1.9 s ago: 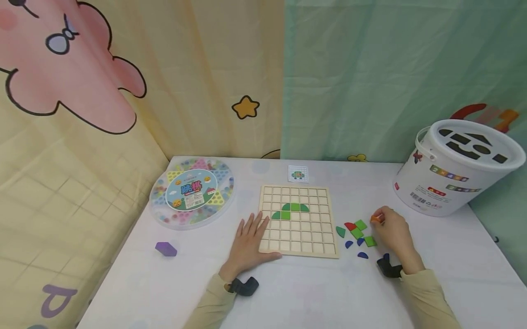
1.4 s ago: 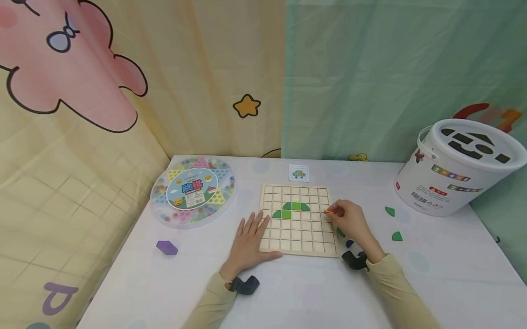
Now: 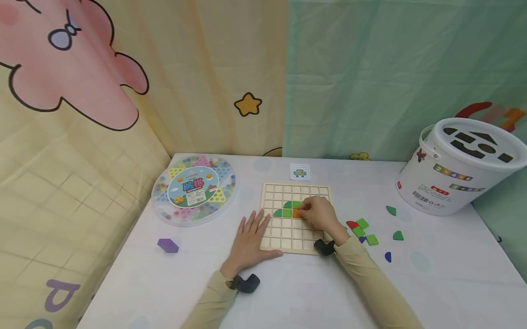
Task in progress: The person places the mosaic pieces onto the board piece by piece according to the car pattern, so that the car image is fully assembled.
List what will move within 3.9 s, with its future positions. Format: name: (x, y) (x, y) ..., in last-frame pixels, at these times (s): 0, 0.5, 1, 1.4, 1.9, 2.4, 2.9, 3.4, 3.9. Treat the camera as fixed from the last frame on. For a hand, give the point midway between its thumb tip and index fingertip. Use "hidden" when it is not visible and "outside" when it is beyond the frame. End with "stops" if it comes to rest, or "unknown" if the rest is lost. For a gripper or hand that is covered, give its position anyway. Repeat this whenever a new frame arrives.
right hand: (296, 213) (297, 215) (296, 217) (305, 221) (344, 219) (358, 229) stops

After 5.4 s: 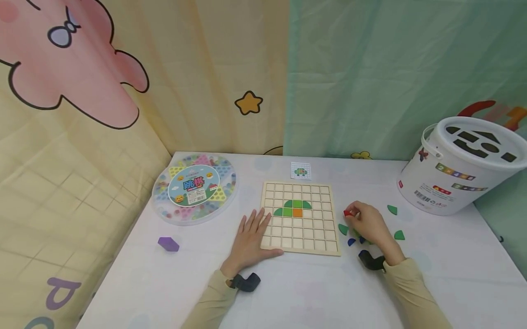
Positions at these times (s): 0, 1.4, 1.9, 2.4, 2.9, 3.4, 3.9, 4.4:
red quarter-circle tile: (349, 213) (307, 214) stops
right hand: (346, 217) (306, 214) (308, 216) (308, 218) (319, 224) (358, 214) (360, 224) (343, 232)

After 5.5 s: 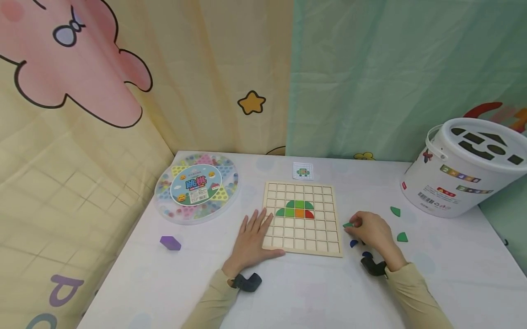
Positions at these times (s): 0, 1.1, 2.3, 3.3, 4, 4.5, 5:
dark green quarter-circle tile: (348, 225) (349, 222) (321, 217) stops
right hand: (348, 229) (349, 227) (324, 219) (321, 218) (326, 222) (370, 214) (391, 213)

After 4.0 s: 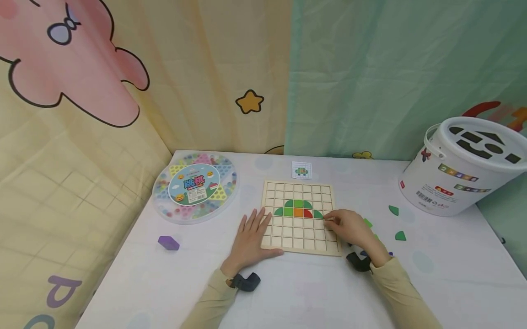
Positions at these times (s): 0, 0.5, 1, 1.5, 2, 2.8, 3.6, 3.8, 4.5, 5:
dark green quarter-circle tile: (394, 210) (394, 210) (394, 210) (393, 213) (391, 213) (381, 213) (318, 216) (304, 217) (280, 220) (279, 221)
right hand: (325, 221) (369, 213) (389, 212) (393, 217) (393, 219) (382, 216) (319, 218) (304, 219) (279, 220) (276, 219)

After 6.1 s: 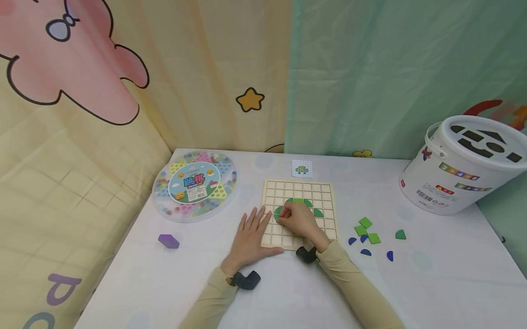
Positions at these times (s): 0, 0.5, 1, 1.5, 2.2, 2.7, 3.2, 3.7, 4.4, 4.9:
light green square tile: (366, 222) (366, 222) (365, 222) (365, 222) (364, 218) (363, 219) (359, 216) (329, 220) (297, 222) (288, 219)
right hand: (277, 220) (285, 224) (328, 222) (364, 224) (364, 222) (363, 221) (359, 216) (330, 221) (298, 224) (288, 220)

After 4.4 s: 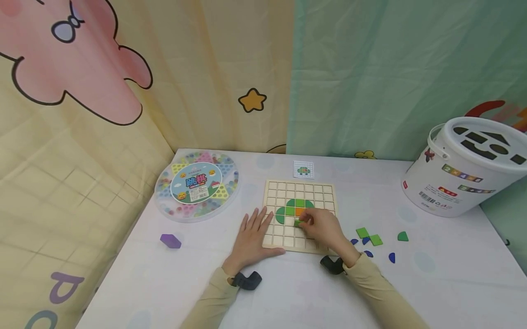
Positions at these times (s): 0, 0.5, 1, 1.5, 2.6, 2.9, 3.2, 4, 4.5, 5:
right hand: (299, 225) (289, 221) (289, 220) (290, 220) (316, 224) (339, 224) (356, 235) (363, 236) (365, 236) (359, 233)

